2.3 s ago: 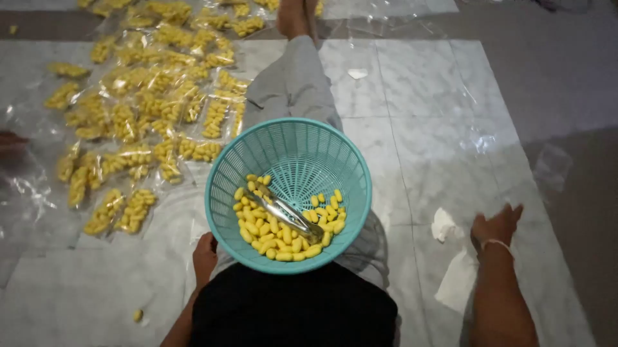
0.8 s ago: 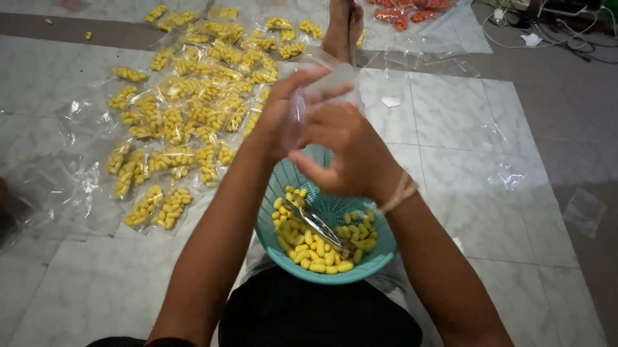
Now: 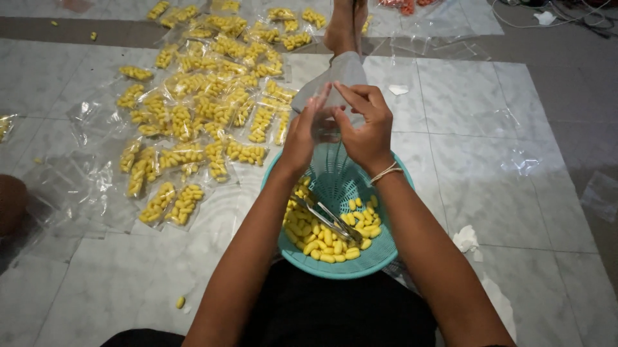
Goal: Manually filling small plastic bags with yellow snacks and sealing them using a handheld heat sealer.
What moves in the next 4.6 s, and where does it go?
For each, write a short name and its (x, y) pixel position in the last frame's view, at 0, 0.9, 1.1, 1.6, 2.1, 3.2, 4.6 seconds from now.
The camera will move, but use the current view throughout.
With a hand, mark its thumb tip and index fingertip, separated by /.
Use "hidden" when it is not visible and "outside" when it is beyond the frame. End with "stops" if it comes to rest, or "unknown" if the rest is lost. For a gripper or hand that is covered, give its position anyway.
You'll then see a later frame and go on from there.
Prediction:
small clear plastic bag: (326, 130) (325, 151) (325, 151) (328, 159) (297, 139) (287, 130) (313, 158)
metal tongs: (330, 220) (330, 220) (330, 220) (330, 220) (330, 220) (363, 128) (369, 123)
left hand: (310, 98)/(330, 84) (316, 105)/(338, 100) (324, 109)/(342, 103) (337, 119)/(351, 119) (258, 105)/(278, 79) (272, 138)/(258, 88) (316, 112)/(337, 120)
right hand: (335, 108)/(337, 83) (328, 117)/(335, 117) (334, 120)/(335, 121) (348, 126)/(345, 134) (320, 156)/(324, 156) (353, 123)/(347, 143) (383, 105)/(382, 134)

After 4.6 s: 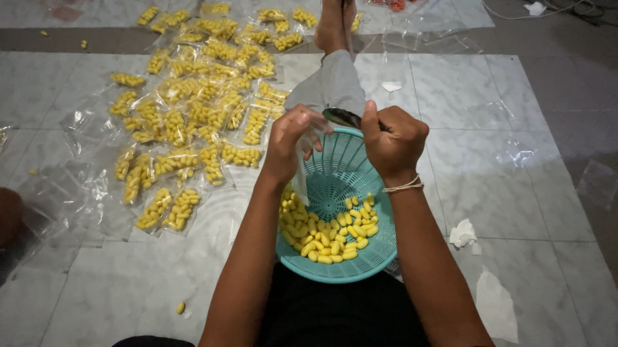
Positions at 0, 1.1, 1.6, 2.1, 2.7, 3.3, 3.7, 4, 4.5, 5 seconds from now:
small clear plastic bag: (303, 159) (303, 193) (309, 189) (313, 179) (320, 168) (322, 143) (288, 134) (292, 143) (301, 148) (310, 196)
metal tongs: (359, 121) (339, 158) (322, 172) (326, 157) (348, 132) (368, 123) (358, 150) (330, 196) (337, 204) (353, 212)
left hand: (304, 113)/(326, 120) (348, 169)/(357, 170) (350, 165)/(360, 165) (344, 167)/(347, 130) (338, 173)/(343, 136) (337, 155)/(323, 104) (301, 126)/(255, 84) (302, 129)/(278, 89) (322, 143)/(291, 113) (329, 212)/(319, 164)
right hand: (371, 103)/(372, 132) (335, 123)/(350, 146) (355, 123)/(344, 101) (331, 124)/(344, 123) (365, 111)/(369, 104) (439, 99)/(413, 100) (371, 103)/(370, 115) (321, 198)/(329, 194) (324, 214)/(334, 207) (334, 239)/(345, 212)

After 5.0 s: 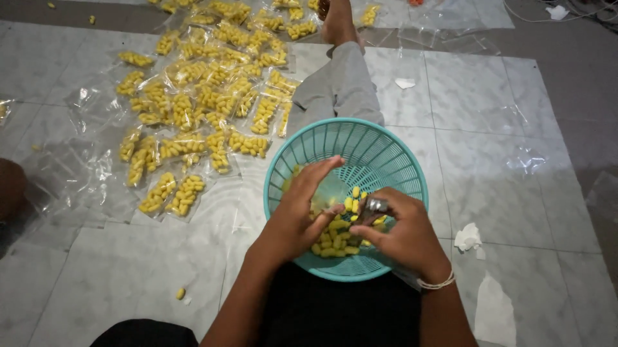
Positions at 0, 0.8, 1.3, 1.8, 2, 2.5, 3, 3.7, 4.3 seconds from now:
small clear plastic bag: (326, 191) (316, 195) (318, 193) (323, 196) (318, 193) (308, 182) (316, 183) (323, 188) (322, 186)
metal tongs: (367, 210) (376, 211) (422, 189) (418, 183) (392, 171) (361, 194) (407, 175) stops
yellow oval snack: hidden hidden hidden hidden hidden hidden (348, 155) (342, 169) hidden
left hand: (344, 208)/(339, 159) (337, 203)/(328, 165) (341, 204)/(326, 155) (337, 212)/(330, 159) (340, 202)/(324, 156) (331, 190)/(306, 150) (334, 192)/(312, 150) (339, 202)/(323, 155) (338, 200)/(321, 155)
right hand: (346, 236)/(359, 209) (359, 217)/(369, 197) (435, 193)/(447, 190) (431, 187)/(446, 179) (379, 172)/(404, 159) (346, 202)/(358, 186) (412, 177)/(431, 173) (425, 180)/(434, 175) (432, 173)/(439, 170)

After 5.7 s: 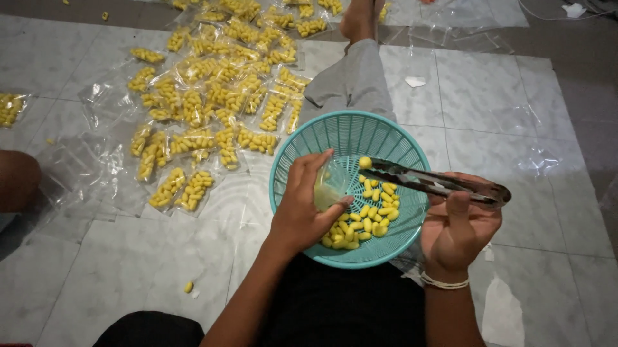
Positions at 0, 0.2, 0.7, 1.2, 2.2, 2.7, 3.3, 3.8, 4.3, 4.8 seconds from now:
metal tongs: (436, 183) (412, 190) (406, 191) (418, 179) (400, 185) (428, 181) (421, 183) (424, 176) (387, 188) (384, 191)
yellow oval snack: (365, 162) (343, 175) hidden hidden hidden hidden hidden hidden hidden hidden
yellow oval snack: hidden hidden hidden hidden (355, 165) (365, 156) (357, 175) hidden hidden hidden
left hand: (351, 202)/(330, 151) (350, 205)/(338, 155) (347, 211)/(346, 162) (353, 198)/(339, 154) (350, 197)/(336, 155) (351, 204)/(337, 156) (354, 212)/(342, 157) (353, 206)/(338, 155) (355, 204)/(338, 155) (353, 200)/(333, 155)
right hand: (459, 190)/(464, 184) (427, 194)/(445, 187) (415, 193)/(435, 184) (426, 175)/(445, 175) (389, 184)/(410, 179) (452, 187)/(453, 182) (445, 189)/(452, 179) (436, 179)/(449, 175) (368, 189)/(388, 177) (368, 194)/(382, 183)

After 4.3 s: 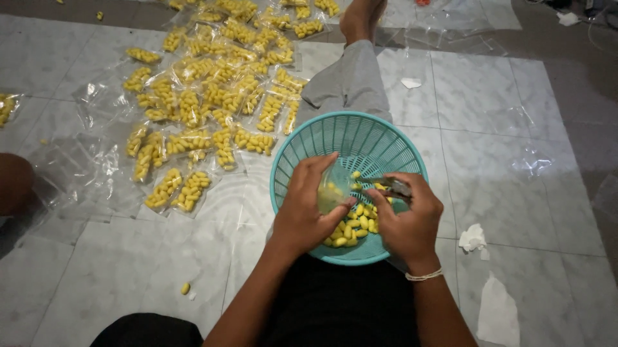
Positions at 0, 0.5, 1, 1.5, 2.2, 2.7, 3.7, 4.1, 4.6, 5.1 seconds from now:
small clear plastic bag: (331, 190) (330, 189) (329, 189) (332, 191) (331, 193) (319, 188) (325, 184) (330, 189) (324, 181) (321, 184)
metal tongs: (384, 187) (382, 190) (410, 181) (415, 190) (410, 192) (403, 177) (405, 158) (403, 169) (379, 171) (379, 178)
yellow oval snack: (355, 186) (354, 187) (353, 154) (348, 180) hidden hidden hidden hidden hidden hidden
yellow oval snack: hidden hidden hidden hidden hidden hidden (344, 150) (328, 183) hidden hidden
left hand: (353, 203)/(335, 154) (350, 199)/(331, 154) (348, 198)/(333, 156) (349, 208)/(336, 157) (341, 208)/(342, 160) (333, 198)/(323, 154) (330, 201)/(327, 152) (339, 202)/(335, 153) (332, 193)/(325, 149) (333, 194)/(323, 153)
right hand: (366, 188)/(385, 176) (366, 193)/(380, 182) (410, 186)/(432, 183) (436, 191)/(442, 185) (437, 192)/(439, 183) (416, 172)/(427, 168) (417, 158)/(432, 157) (431, 167)/(433, 158) (371, 168)/(390, 164) (367, 175)/(382, 172)

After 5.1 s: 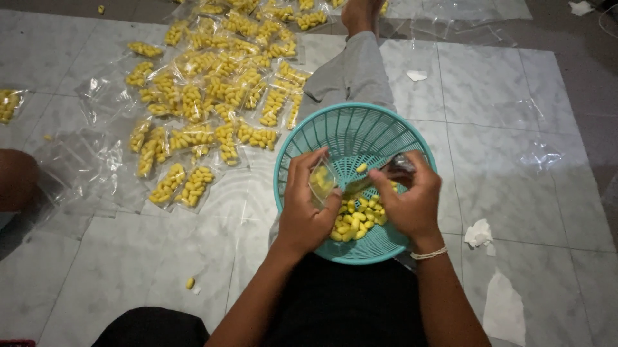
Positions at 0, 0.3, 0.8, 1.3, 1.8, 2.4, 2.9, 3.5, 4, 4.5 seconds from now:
small clear plastic bag: (323, 180) (322, 179) (325, 184) (330, 186) stops
metal tongs: (381, 173) (379, 174) (420, 163) (409, 169) (414, 162) (372, 180) (367, 185) (389, 176) (427, 169) (415, 170)
yellow oval snack: hidden (341, 181) (349, 155) hidden hidden hidden hidden hidden hidden hidden
yellow oval snack: hidden hidden hidden hidden hidden hidden hidden (347, 181) (360, 164) hidden
left hand: (335, 190)/(324, 148) (335, 188)/(325, 148) (336, 189)/(332, 156) (340, 194)/(339, 157) (339, 192)/(336, 156) (342, 195)/(338, 158) (343, 195)/(339, 157) (339, 191)/(335, 157) (338, 190)/(337, 155) (342, 195)/(341, 158)
right hand: (369, 170)/(385, 167) (366, 172)/(385, 166) (452, 165)/(454, 161) (444, 169)/(442, 158) (436, 157)/(443, 157) (359, 181)/(375, 175) (350, 188)/(368, 176) (378, 172)/(395, 168) (465, 167)/(456, 164) (456, 169)/(447, 161)

